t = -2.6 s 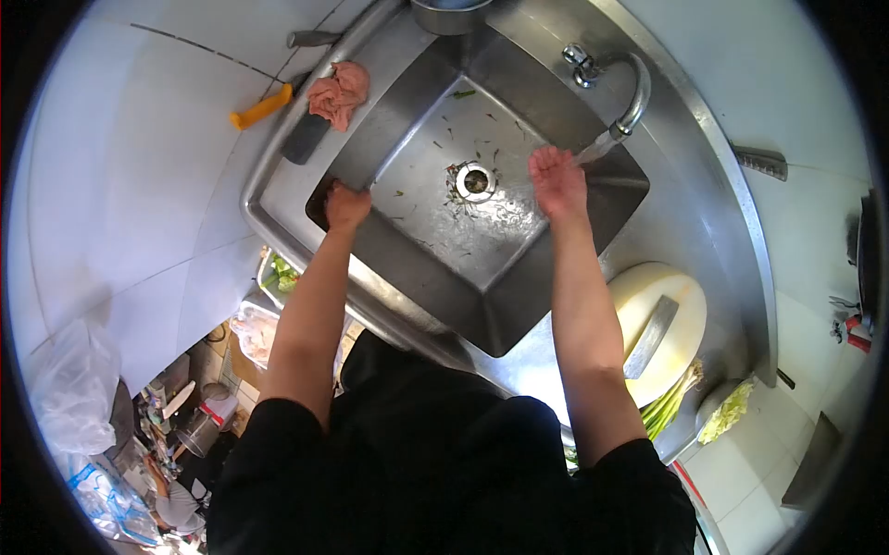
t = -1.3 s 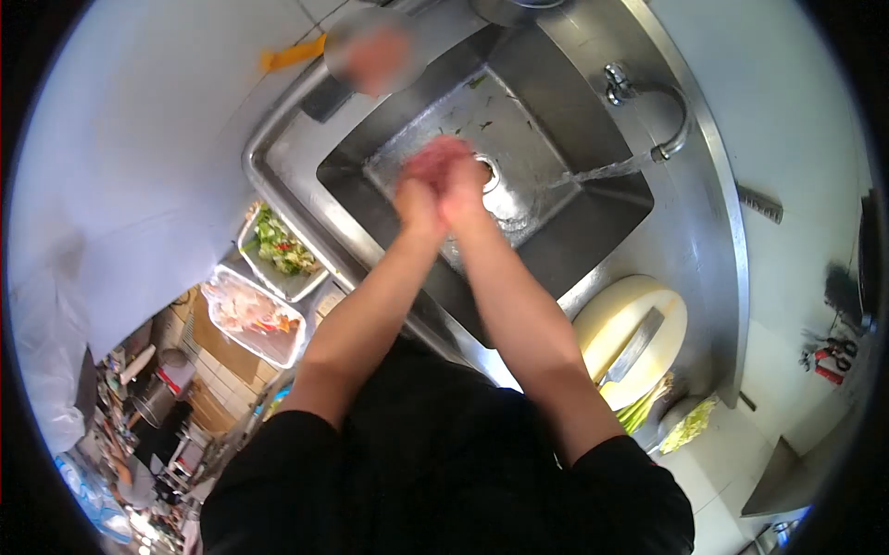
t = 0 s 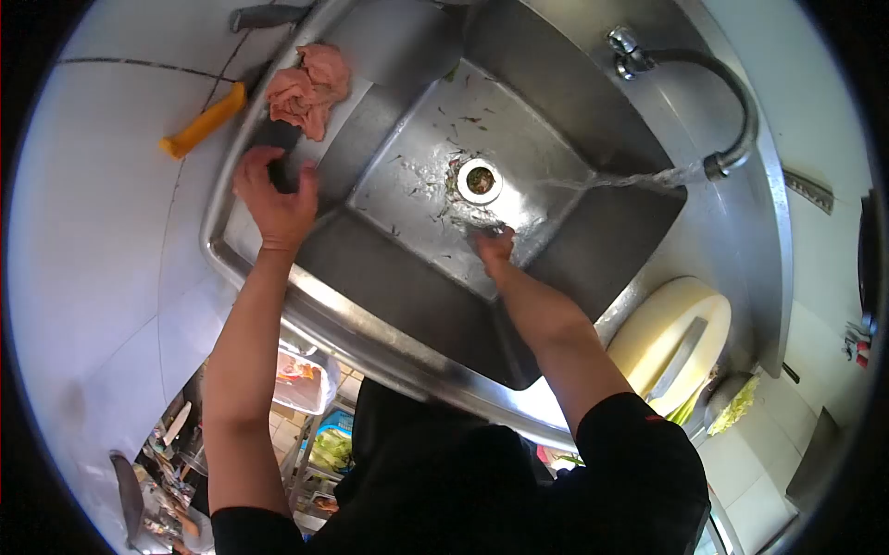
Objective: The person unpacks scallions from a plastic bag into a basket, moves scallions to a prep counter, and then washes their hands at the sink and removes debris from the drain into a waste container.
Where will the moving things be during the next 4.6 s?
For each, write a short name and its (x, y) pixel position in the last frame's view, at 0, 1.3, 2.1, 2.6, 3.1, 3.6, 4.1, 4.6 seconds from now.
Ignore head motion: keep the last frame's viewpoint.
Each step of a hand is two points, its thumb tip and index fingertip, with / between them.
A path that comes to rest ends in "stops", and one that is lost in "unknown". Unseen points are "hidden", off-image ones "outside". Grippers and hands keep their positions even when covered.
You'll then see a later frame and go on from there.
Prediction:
left hand: (306, 161)/(282, 150) (267, 154)/(232, 139) stops
right hand: (474, 226)/(501, 222) (482, 175)/(482, 169) (446, 132)/(448, 122) (485, 148)/(493, 139) (470, 166)/(474, 157) (450, 209)/(452, 203) (474, 217)/(471, 211) (484, 201)/(492, 187)

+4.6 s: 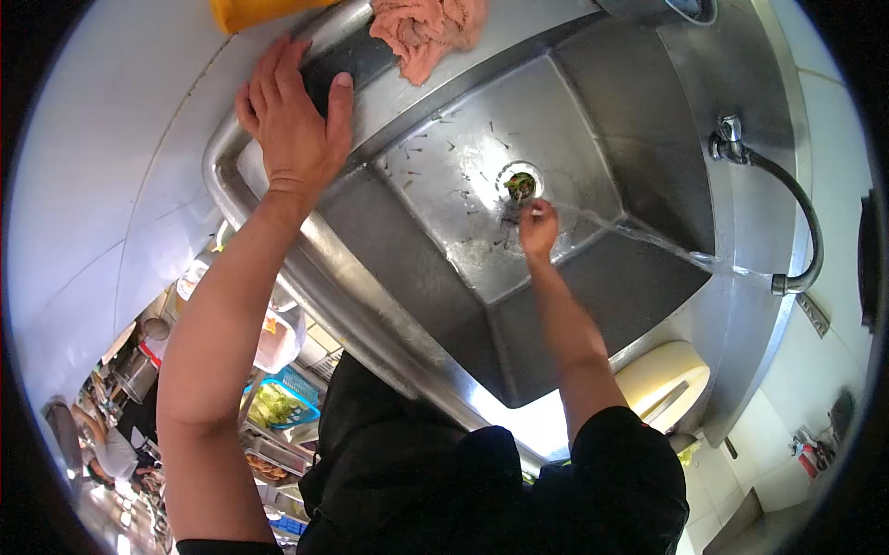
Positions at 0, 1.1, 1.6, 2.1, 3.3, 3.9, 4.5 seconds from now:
right hand: (521, 206)/(532, 195) (493, 157)/(496, 147) (452, 200)/(458, 174) (523, 199)/(521, 185) (490, 181)/(490, 173) (439, 122)/(442, 112) (464, 158)/(464, 144)

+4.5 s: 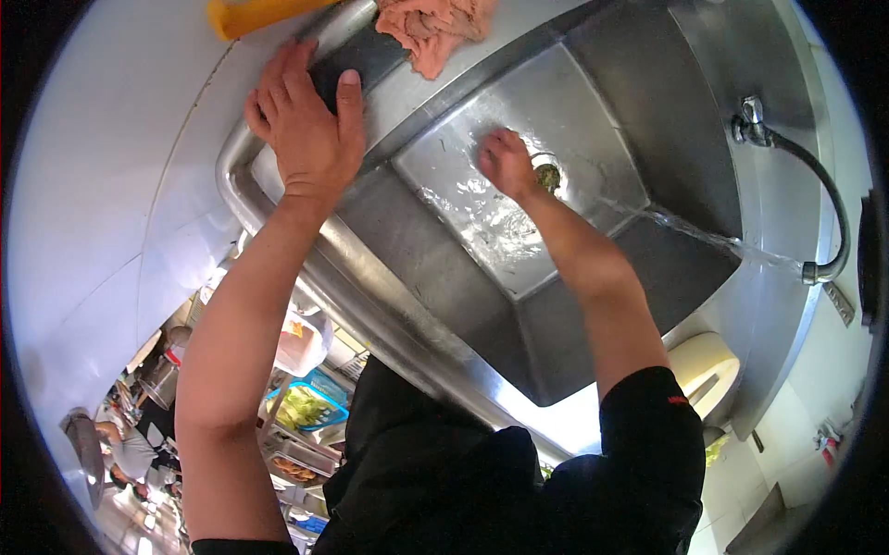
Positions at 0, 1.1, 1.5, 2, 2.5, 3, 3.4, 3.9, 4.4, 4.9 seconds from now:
right hand: (484, 153)/(484, 138) (432, 169)/(426, 159) (530, 179)/(527, 164) (484, 172)/(481, 163) (561, 158)/(566, 151) (492, 160)/(491, 149) (469, 174)/(466, 162) (492, 214)/(489, 207) (509, 268)/(513, 269) (558, 241)/(563, 244)

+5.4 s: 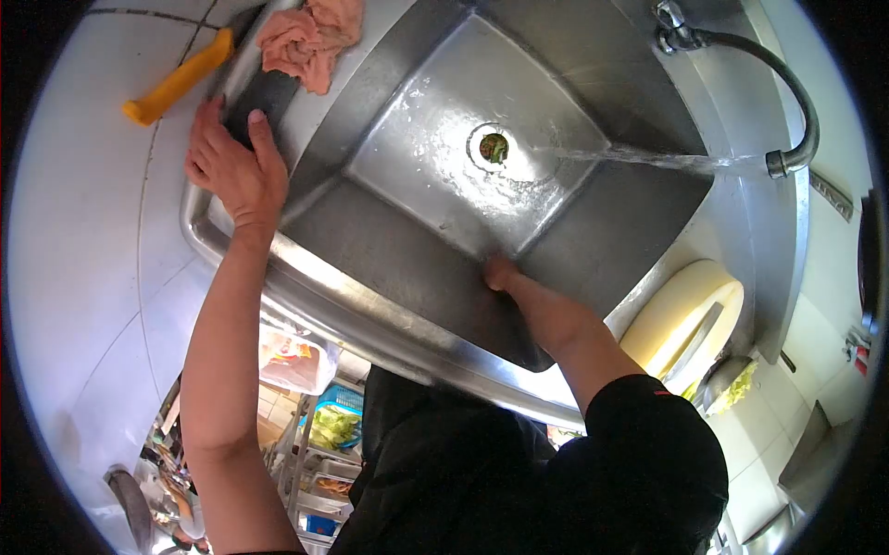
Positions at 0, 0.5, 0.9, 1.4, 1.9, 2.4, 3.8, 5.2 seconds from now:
round metal sink strainer: (492, 147) (492, 147) (492, 147) (492, 147) (492, 147) (492, 147) (494, 152) (239, 344)
left hand: (259, 107)/(217, 92) (259, 109)/(216, 93) (257, 109)/(216, 92) (259, 108)/(219, 92) (257, 107)/(215, 92) (256, 110)/(215, 94) (255, 111)/(215, 95) (326, 463)/(338, 455)
right hand: (488, 271)/(493, 272) (497, 149)/(495, 141) (502, 144)/(502, 140) (428, 229)/(429, 228) (510, 142)/(511, 143) (544, 101)/(535, 99) (499, 154)/(500, 147) (222, 372)/(229, 358)

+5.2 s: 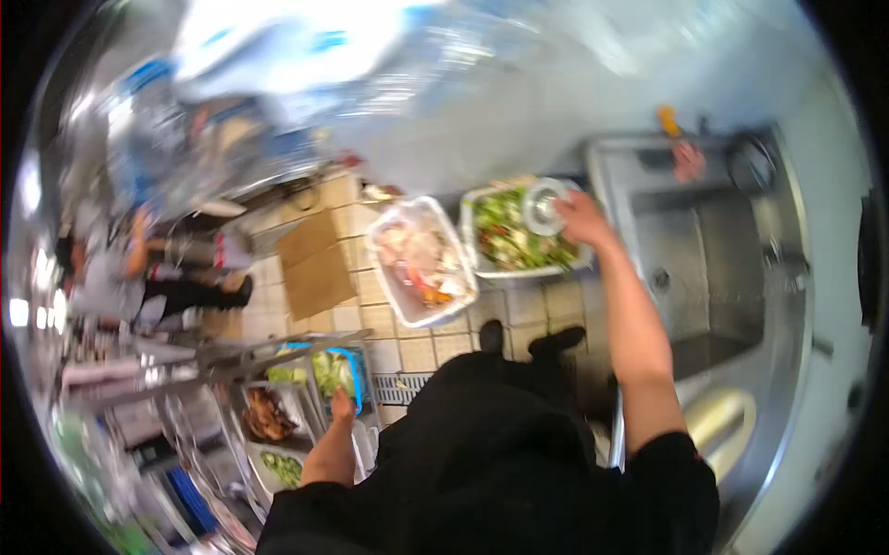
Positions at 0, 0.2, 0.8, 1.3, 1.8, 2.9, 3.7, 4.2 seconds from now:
round metal sink strainer: (547, 207) (568, 190) (562, 213) (701, 280) (704, 286) hidden hidden hidden
left hand: (336, 378)/(347, 385) (343, 360)/(355, 367) (365, 354)/(376, 365) (387, 330)/(396, 342) (458, 283)/(455, 292) (425, 338)/(416, 342) (427, 482)/(436, 493) (408, 430)/(407, 437)
right hand: (553, 198)/(552, 201) (566, 185)/(555, 190) (580, 203)/(580, 209) (710, 296)/(702, 293) (699, 296)/(698, 295) (744, 229)/(750, 217) (744, 213)/(749, 204) (739, 230)/(743, 224)

